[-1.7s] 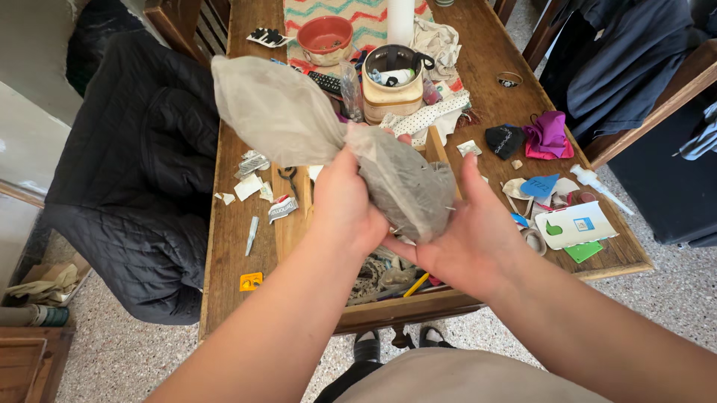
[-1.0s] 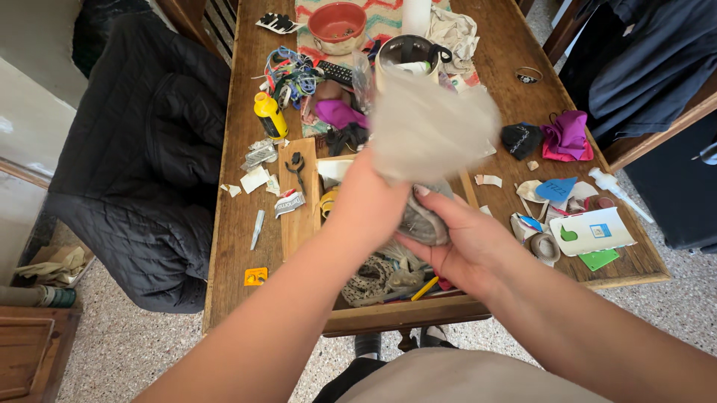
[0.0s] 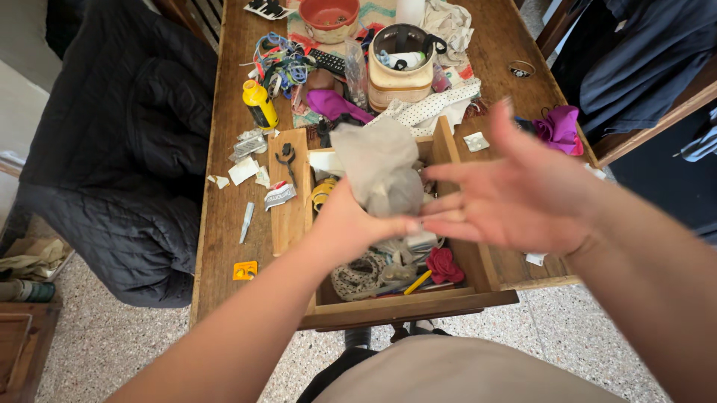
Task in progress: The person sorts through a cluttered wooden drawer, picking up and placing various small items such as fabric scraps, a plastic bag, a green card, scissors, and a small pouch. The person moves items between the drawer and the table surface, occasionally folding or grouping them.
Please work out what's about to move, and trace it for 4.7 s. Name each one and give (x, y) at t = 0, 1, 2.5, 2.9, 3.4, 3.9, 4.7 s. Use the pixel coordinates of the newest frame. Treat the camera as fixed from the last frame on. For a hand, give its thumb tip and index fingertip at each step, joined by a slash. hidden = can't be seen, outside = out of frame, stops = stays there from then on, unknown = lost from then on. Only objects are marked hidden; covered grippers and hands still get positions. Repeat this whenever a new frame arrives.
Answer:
translucent plastic bag of nails: (390, 190) (448, 234) (393, 259) (399, 254) (400, 254) (354, 269) (354, 269)
left hand: (417, 228)/(405, 168) (438, 205)/(443, 188) (394, 284)/(393, 229) (391, 278)/(387, 230) (396, 282)/(391, 228) (420, 240)/(412, 199) (531, 249)/(507, 208)
right hand: (502, 104)/(423, 182) (472, 239)/(456, 212) (464, 241)/(459, 206) (446, 249)/(440, 221) (448, 249)/(441, 223) (486, 243)/(470, 233) (528, 139)/(519, 127)

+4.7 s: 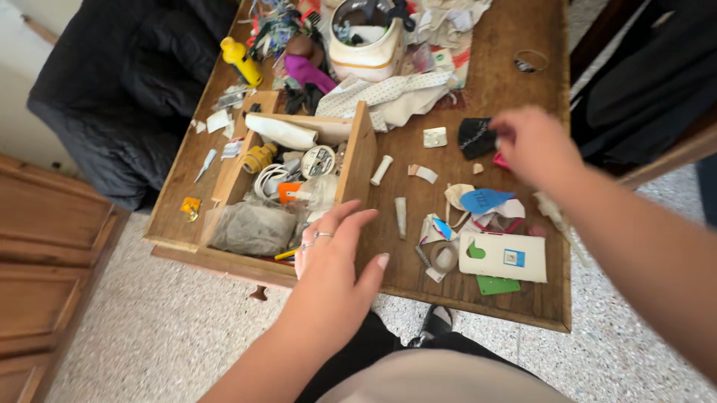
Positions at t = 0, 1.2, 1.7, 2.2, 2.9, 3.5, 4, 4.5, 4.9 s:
black forked plastic piece: (245, 116) (245, 116) (245, 116) (245, 116) (245, 116) (262, 114) (270, 139) (284, 185) (324, 213)
left hand: (381, 262)/(369, 213) (244, 226)/(252, 203) (244, 221)/(252, 208) (253, 216)/(262, 203) (253, 220)/(262, 201) (264, 126)/(251, 125) (222, 88)/(225, 88) (272, 208)/(262, 189) (221, 165)/(219, 160)
right hand: (501, 144)/(497, 127) (267, 183)/(262, 178) (279, 206)/(273, 198) (271, 203)/(264, 192) (269, 212)/(274, 195) (272, 214)/(275, 205) (288, 169)/(294, 162) (282, 171)/(297, 152) (318, 206)/(319, 194)

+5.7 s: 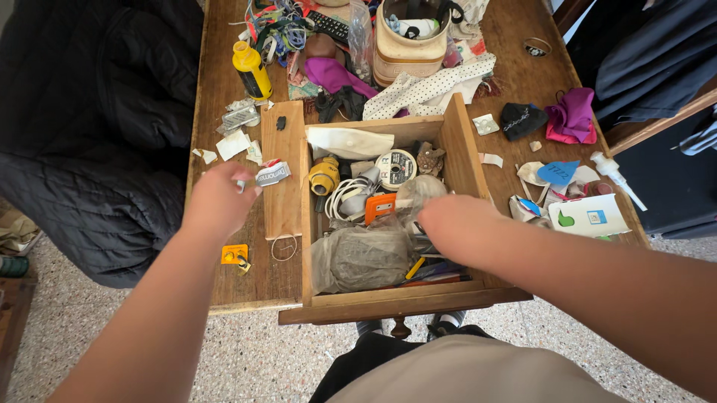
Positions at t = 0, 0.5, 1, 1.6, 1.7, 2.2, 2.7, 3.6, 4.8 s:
crumpled glue tube: (272, 174) (278, 170) (235, 153) hidden hidden hidden (234, 169) stops
small black cap: (281, 123) (281, 123) (281, 123) (288, 120) (289, 120) (244, 141) (247, 149) stops
loose wooden drawer side panel: (283, 169) (283, 169) (283, 169) (283, 169) (283, 169) (283, 169) (283, 169) (295, 155) (306, 199)
left hand: (256, 192)/(249, 179) (284, 186)/(281, 160) (242, 161)/(227, 151) (295, 128)/(276, 119) (295, 129)/(279, 122) (250, 150)/(235, 140) (296, 197)/(259, 173) (285, 174)/(271, 170) (291, 214)/(271, 209)
right hand: (444, 233)/(437, 230) (430, 235)/(427, 226) (434, 238)/(433, 234) (432, 239)/(432, 232) (434, 239)/(432, 231) (435, 234)/(434, 230) (439, 236)/(437, 230) (442, 247)/(438, 240) (441, 251)/(438, 246)

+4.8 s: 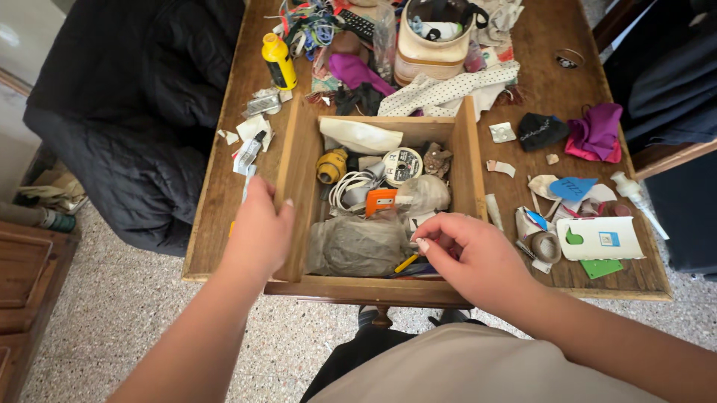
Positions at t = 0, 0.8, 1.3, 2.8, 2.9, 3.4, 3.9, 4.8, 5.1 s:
wooden drawer: (387, 207) (387, 207) (392, 208) (375, 219) stops
white pump dispenser: (635, 198) (635, 198) (635, 198) (635, 198) (635, 198) (608, 187) (627, 96) (554, 88) (554, 88)
purple fabric scrap: (596, 129) (596, 129) (596, 129) (596, 129) (596, 129) (596, 129) (596, 129) (582, 133) (691, 82)
left hand: (289, 200)/(272, 194) (289, 183)/(325, 203) (301, 189)/(317, 209) (264, 158)/(278, 177) (260, 145)/(261, 143) (615, 200)/(591, 133) (654, 277)/(642, 242) (637, 241)/(627, 220) (639, 217)/(623, 198)
right hand: (423, 248)/(421, 244) (517, 198)/(510, 179) (488, 209)/(478, 229) (578, 215)/(568, 192) (623, 209)/(627, 193) (601, 202)/(614, 187) (621, 118)/(629, 104) (590, 144)/(592, 121) outside/(699, 62)

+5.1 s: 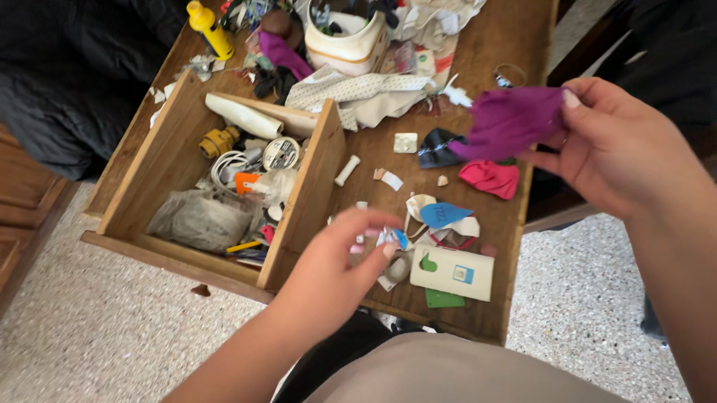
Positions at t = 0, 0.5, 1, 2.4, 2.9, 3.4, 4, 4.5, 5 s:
purple fabric scrap: (510, 121) (531, 215) (518, 211) (299, 277) (294, 372) (293, 355) outside (237, 323) (310, 297)
left hand: (395, 248)/(399, 226) (503, 119)/(487, 121) (402, 122)/(403, 136) (250, 193)/(259, 181) (216, 307)/(279, 277) (279, 321)/(309, 275) (95, 296)/(210, 270) (259, 327)/(263, 245) (222, 361)/(247, 297)
right hand: (568, 97)/(549, 101) (594, 129)/(511, 135) (602, 126)/(550, 148) (405, 256)/(382, 245) (364, 342)/(351, 282) (400, 281)/(379, 256) (438, 383)/(358, 247) (337, 315)/(321, 258) (348, 284)/(345, 244)

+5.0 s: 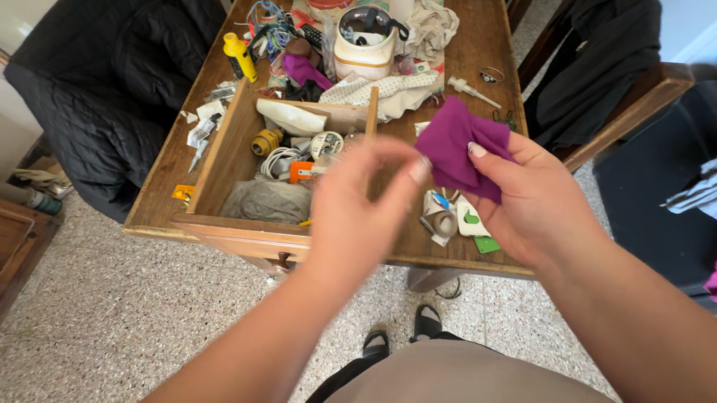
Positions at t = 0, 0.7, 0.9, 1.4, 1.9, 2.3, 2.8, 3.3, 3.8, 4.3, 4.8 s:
purple fabric scrap: (462, 149) (281, 168) (321, 211) (329, 217) (334, 219) (327, 220) (319, 221) stops
blue paper cutout: (468, 173) (468, 173) (468, 173) (468, 173) (468, 173) (468, 173) (470, 183) (446, 166) (434, 169) stops
flat pouch with white and geometric patterned sides: (472, 218) (472, 218) (472, 218) (472, 218) (472, 218) (472, 218) (472, 218) (494, 230) (512, 203) (497, 202) (293, 163)
left hand: (429, 178)/(419, 156) (282, 150)/(283, 148) (324, 202)/(331, 196) (329, 213)/(322, 204) (340, 213)/(323, 225) (422, 126)/(426, 126) (467, 230)/(465, 223) (482, 246)/(467, 208) (485, 206)/(492, 200) (497, 247)/(502, 157) (312, 186)/(266, 162)
right hand: (475, 148)/(461, 132) (470, 181)/(458, 178) (469, 186)/(458, 184) (527, 197)/(516, 192) (540, 218)/(537, 213) (503, 201)/(498, 177) (482, 182)/(475, 174) (501, 164)/(484, 143) (549, 207)/(540, 212) (524, 197)/(511, 197) (556, 146)/(543, 150)

